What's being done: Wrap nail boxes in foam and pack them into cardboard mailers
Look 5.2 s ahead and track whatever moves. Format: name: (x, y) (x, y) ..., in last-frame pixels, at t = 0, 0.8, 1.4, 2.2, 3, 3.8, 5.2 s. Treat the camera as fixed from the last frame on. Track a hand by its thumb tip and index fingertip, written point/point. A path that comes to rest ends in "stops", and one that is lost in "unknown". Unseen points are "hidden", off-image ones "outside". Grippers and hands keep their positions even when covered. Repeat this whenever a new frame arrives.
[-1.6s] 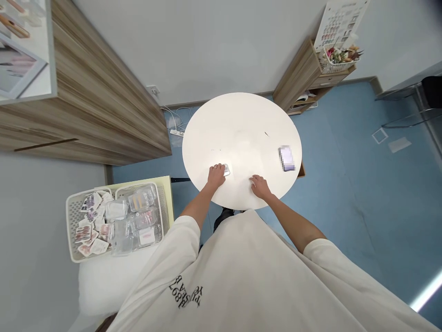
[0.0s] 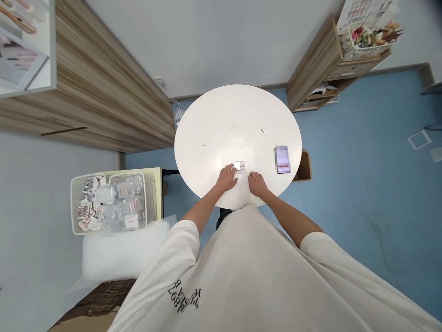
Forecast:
white foam wrap sheet: (239, 161) (240, 162) (239, 159) (236, 164) (234, 159) (234, 162) (229, 164)
left hand: (236, 178)/(237, 170) (233, 169)/(239, 166) (237, 176)/(243, 167) (237, 180)/(238, 175) (232, 164)/(234, 160) (235, 173)/(242, 165) (220, 170)/(215, 167)
right hand: (252, 183)/(249, 180) (250, 170)/(249, 172) (251, 168)/(249, 165) (245, 178)/(240, 176) (240, 162)/(238, 160) (247, 168)/(252, 165) (236, 170)/(234, 166)

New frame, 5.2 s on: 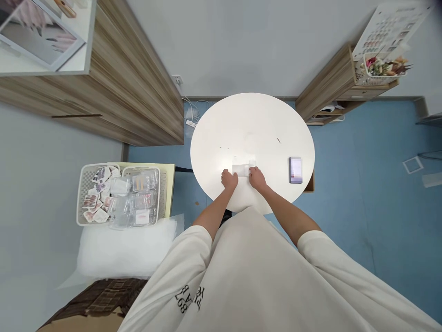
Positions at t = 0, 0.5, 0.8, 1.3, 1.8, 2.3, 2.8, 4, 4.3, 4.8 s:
white foam wrap sheet: (243, 168) (243, 167) (244, 166) (249, 163) (250, 165) (251, 164) (251, 164) (246, 173) (245, 170) (247, 169)
left hand: (235, 173)/(230, 170) (238, 173)/(232, 171) (241, 173)/(239, 172) (250, 173)/(252, 173) (246, 175)/(251, 172) (246, 175)/(253, 169) (246, 176)/(251, 169) (245, 176)/(245, 173) (244, 179)/(241, 169) (243, 186)/(248, 174)
right hand: (252, 175)/(249, 171) (245, 175)/(248, 169) (245, 175)/(249, 170) (255, 177)/(251, 169) (256, 177)/(251, 171) (258, 180)/(251, 172) (259, 180)/(251, 173) (252, 177)/(248, 175) (251, 169)/(247, 165) (253, 173)/(251, 168)

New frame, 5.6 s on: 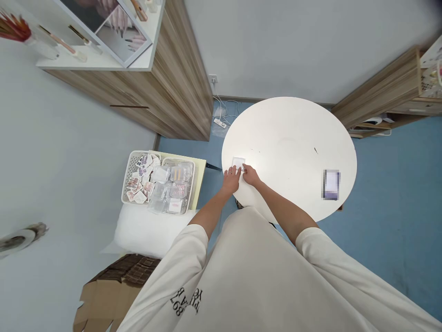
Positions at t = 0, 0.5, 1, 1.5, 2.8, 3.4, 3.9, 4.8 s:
brown cardboard mailer: (107, 303) (107, 303) (107, 303) (107, 303) (129, 283) (114, 298) (102, 285) (270, 201)
left hand: (236, 181)/(241, 168) (234, 181)/(239, 168) (241, 194)/(244, 179) (242, 234)/(239, 219) (143, 329)/(142, 321) outside outside (265, 246)/(272, 232)
right hand: (247, 174)/(243, 164) (250, 177)/(249, 168) (257, 189)/(254, 183) (253, 221)/(248, 214) (149, 316)/(142, 315) outside outside (289, 229)/(278, 217)

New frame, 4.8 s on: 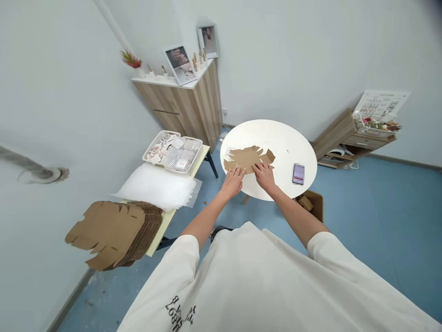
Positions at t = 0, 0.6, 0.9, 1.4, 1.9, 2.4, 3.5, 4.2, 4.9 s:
brown cardboard mailer: (248, 160) (260, 160) stops
left hand: (240, 182)/(245, 169) (247, 173)/(254, 169) (246, 170)/(253, 168) (247, 172)/(252, 168) (255, 171)/(256, 170) (256, 171)/(260, 166) (253, 169)/(258, 166) (244, 167)/(241, 158) (247, 166)/(249, 161)
right hand: (258, 172)/(251, 166) (265, 174)/(261, 172) (261, 173)/(259, 171) (260, 178)/(260, 172) (262, 173)/(261, 172) (274, 159)/(273, 158) (262, 167)/(264, 160) stops

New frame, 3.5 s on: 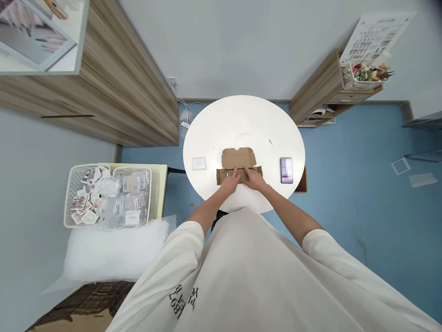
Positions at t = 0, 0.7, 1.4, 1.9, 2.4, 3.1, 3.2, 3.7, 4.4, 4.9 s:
left hand: (234, 184)/(240, 177) (222, 186)/(215, 173) (225, 183)/(227, 174) (235, 187)/(235, 177) (233, 186)/(231, 182) (235, 182)/(235, 168) (235, 182)/(235, 168) (234, 183)/(235, 170) stops
right hand: (245, 180)/(245, 167) (244, 182)/(245, 165) (243, 183)/(246, 166) (244, 183)/(246, 165) (245, 184)/(246, 166) (243, 183)/(246, 166) (245, 184)/(246, 167) (261, 184)/(262, 171) (257, 181)/(253, 172) (252, 178)/(252, 176)

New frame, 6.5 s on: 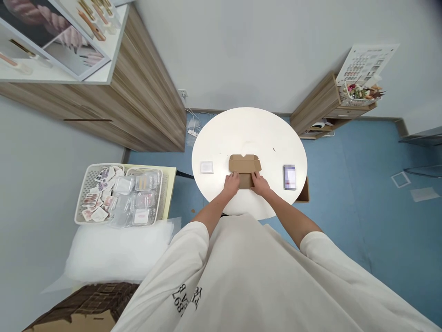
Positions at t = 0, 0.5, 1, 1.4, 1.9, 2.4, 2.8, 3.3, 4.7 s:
white foam wrap sheet: (207, 168) (206, 168) (208, 168) (224, 168) (245, 178) (246, 180) (246, 179) (245, 180) hidden
left hand: (237, 187)/(240, 175) (207, 169)/(202, 166) (207, 170)/(202, 168) (221, 170)/(219, 168) (245, 184)/(242, 179) (245, 184)/(246, 182) (243, 185)/(245, 183) (233, 165)/(233, 164) (234, 179)/(234, 174)
right hand: (252, 189)/(250, 174) (252, 188)/(250, 174) (252, 188)/(250, 174) (252, 188)/(250, 174) (251, 187)/(251, 175) (251, 188)/(250, 175) (252, 187)/(252, 174) (260, 166)/(258, 165) (254, 180)/(253, 174)

